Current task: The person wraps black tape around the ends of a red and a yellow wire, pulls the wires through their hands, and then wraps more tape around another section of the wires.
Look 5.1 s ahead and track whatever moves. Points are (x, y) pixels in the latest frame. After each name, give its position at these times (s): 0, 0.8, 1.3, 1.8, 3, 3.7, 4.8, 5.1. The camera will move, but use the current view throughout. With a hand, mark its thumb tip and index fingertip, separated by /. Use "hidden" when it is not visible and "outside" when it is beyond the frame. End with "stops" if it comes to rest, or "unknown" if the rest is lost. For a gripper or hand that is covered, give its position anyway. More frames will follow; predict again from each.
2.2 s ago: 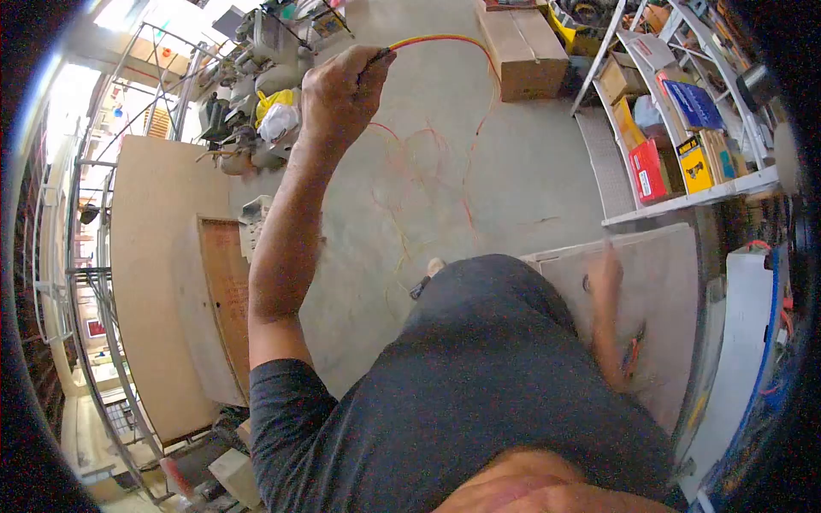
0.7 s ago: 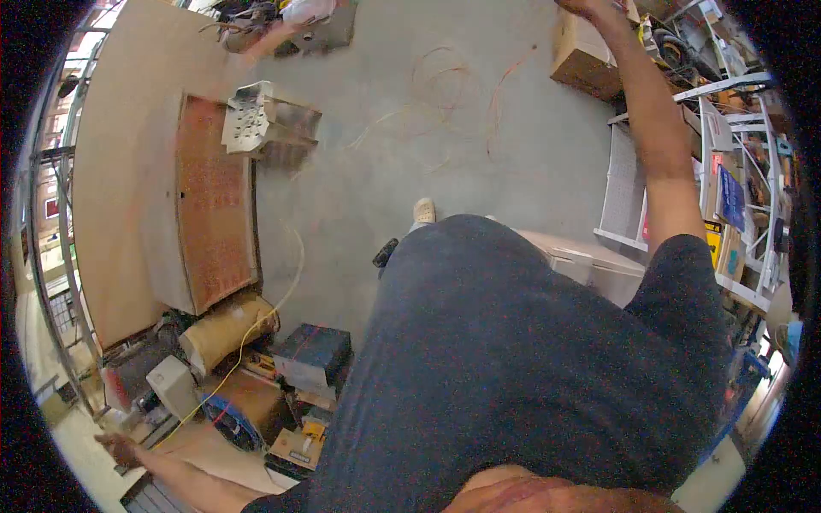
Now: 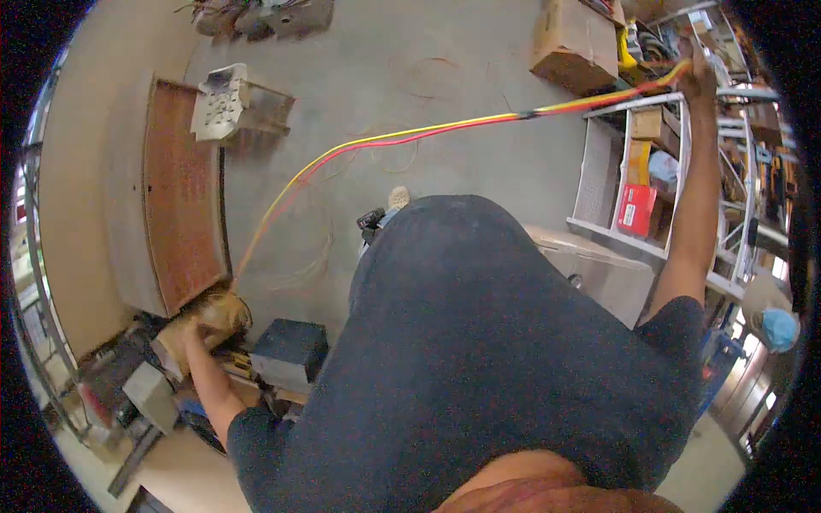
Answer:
red and yellow wire pair: (430, 130) (494, 93) (471, 94) (399, 47) (517, 185) (594, 188) (573, 171) (578, 173)
black tape roll: (576, 281) (576, 281) (576, 281) (576, 281) (576, 281) (572, 275) (569, 201) (569, 201)
left hand: (209, 305)/(196, 299) (336, 132)/(336, 140) (189, 201)/(191, 223) (228, 205)/(238, 215) (508, 183)/(500, 185) (553, 176)/(546, 184) (541, 175)/(543, 173) (558, 184)/(552, 184)
right hand: (676, 54)/(686, 37) (663, 80)/(666, 68) (687, 101)/(693, 93) (644, 104)/(647, 88) (528, 194)/(520, 197) (559, 280)/(570, 277) (569, 220)/(570, 205) (573, 219)/(573, 205)

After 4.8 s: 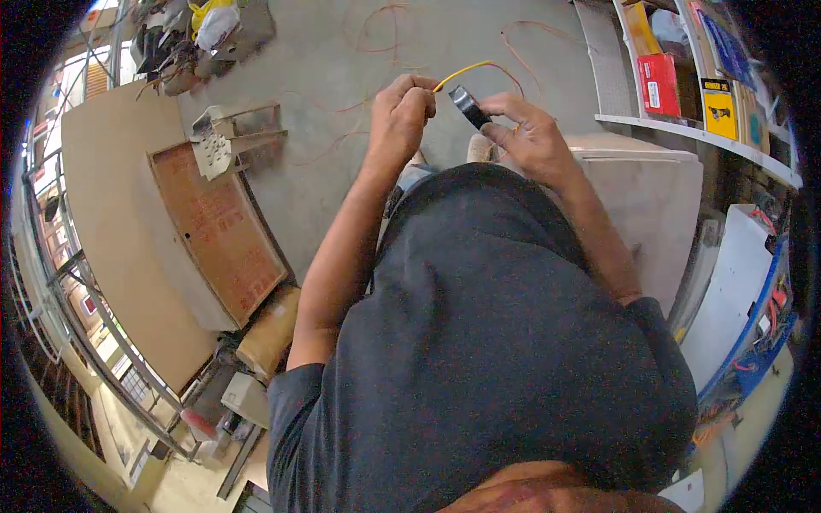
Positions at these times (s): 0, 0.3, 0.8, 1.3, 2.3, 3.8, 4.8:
red and yellow wire pair: (475, 65) (482, 64) (496, 68) (498, 82) (495, 100) (478, 131) (499, 143)
black tape roll: (470, 108) (477, 106) (482, 117) (484, 130) (473, 142) (463, 135) (477, 137)
left hand: (425, 93)/(436, 88) (453, 92)/(454, 94) (463, 104)/(458, 111) (461, 112)/(457, 117) (452, 113)/(451, 119) (449, 133)/(438, 147) (462, 134)/(455, 136)
right hand: (485, 131)/(479, 111) (492, 127)/(487, 109) (486, 133)/(490, 120) (482, 121)/(467, 114) (465, 119)/(458, 125) (472, 127)/(473, 125) (451, 126)/(453, 121)

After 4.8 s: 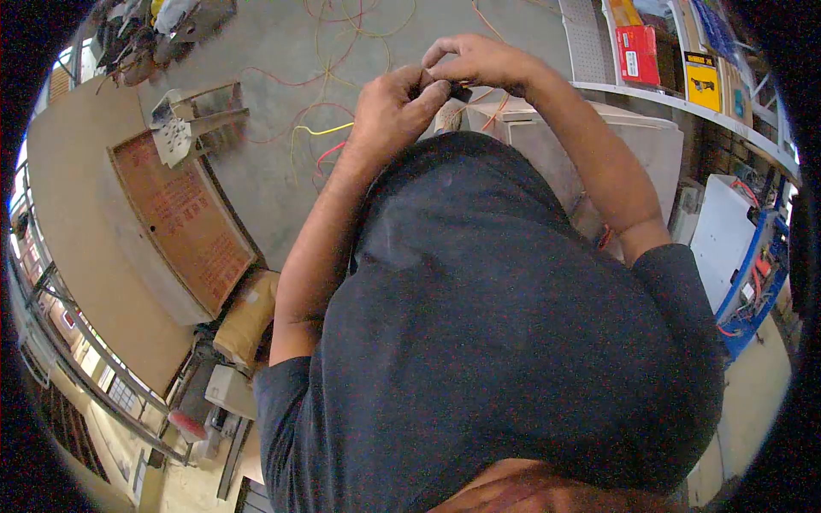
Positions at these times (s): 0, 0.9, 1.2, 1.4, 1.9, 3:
red and yellow wire pair: (482, 96) (450, 47) (465, 76) (467, 62) (440, 33) (432, 45)
black tape roll: (457, 91) (422, 72) (434, 67) (427, 56) (413, 79) (426, 79)
left hand: (442, 86)/(433, 90) (420, 64)/(398, 86) (443, 87)/(422, 86) (431, 79)/(421, 80) (384, 50)/(383, 76) (391, 65)/(400, 70)
right hand: (428, 79)/(430, 76) (470, 90)/(465, 47) (431, 46)/(434, 37) (416, 42)/(412, 25) (436, 99)/(427, 56) (444, 97)/(434, 63)

